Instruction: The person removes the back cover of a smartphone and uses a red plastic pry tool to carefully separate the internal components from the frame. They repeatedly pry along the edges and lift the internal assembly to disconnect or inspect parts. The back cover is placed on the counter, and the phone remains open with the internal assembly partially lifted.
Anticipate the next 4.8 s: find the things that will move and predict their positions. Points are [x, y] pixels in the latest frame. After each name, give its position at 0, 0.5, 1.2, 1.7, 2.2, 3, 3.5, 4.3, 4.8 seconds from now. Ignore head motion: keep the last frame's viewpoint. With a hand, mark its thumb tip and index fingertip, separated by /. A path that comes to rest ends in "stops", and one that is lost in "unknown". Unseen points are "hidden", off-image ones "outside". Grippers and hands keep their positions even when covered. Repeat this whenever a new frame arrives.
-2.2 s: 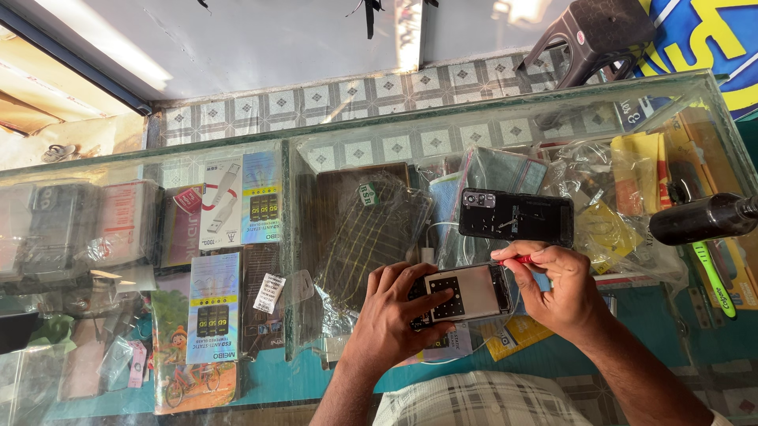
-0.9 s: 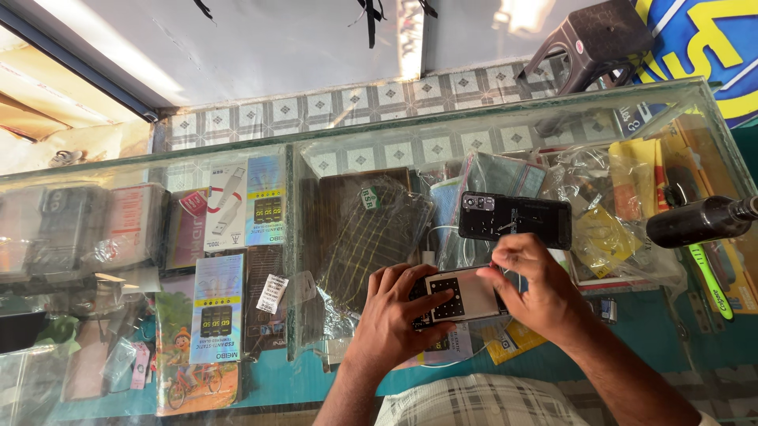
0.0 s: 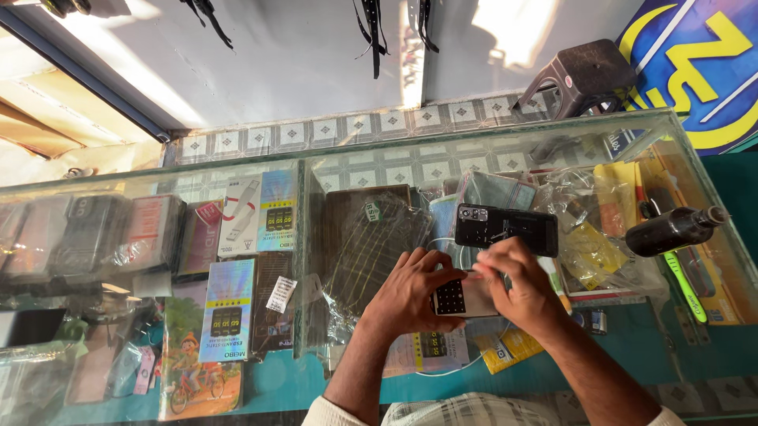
red precision screwdriver: [486, 271] [502, 249] [505, 250] [505, 252] [508, 249] [487, 270] [488, 268] [543, 230] [522, 269]
right hand: [472, 271]/[480, 248] [484, 257]/[495, 228] [484, 263]/[503, 226] [490, 261]/[504, 222] [486, 259]/[509, 218] [486, 273]/[496, 265] [482, 269]/[498, 262] [522, 237]/[512, 229] [502, 274]/[531, 241]

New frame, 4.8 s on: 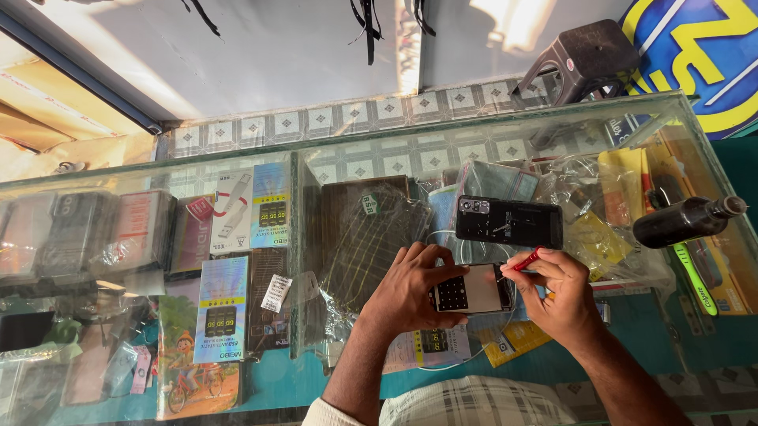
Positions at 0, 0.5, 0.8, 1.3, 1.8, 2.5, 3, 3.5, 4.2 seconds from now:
red precision screwdriver: [525, 262] [508, 271] [507, 273] [513, 268] [511, 272] [508, 271] [510, 264] [516, 265] [494, 284]
right hand: [503, 267]/[534, 233] [480, 272]/[497, 247] [487, 277]/[500, 242] [494, 270]/[509, 237] [490, 275]/[510, 239] [491, 275]/[504, 235] [486, 267]/[498, 225] [504, 266]/[516, 219] [487, 284]/[499, 273]

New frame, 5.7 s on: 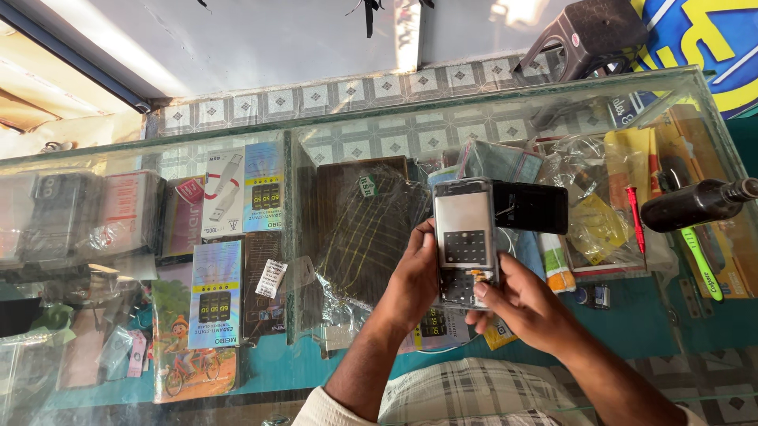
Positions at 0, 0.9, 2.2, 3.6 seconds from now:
opened smartphone with exposed battery: [467, 243] [433, 255] stops
left hand: [429, 226]/[452, 214] [416, 238]/[432, 228] [429, 244]/[429, 252] [427, 244]/[426, 251]
right hand: [471, 281]/[459, 261] [486, 322]/[477, 288] [480, 306]/[472, 274] [482, 304]/[472, 273]

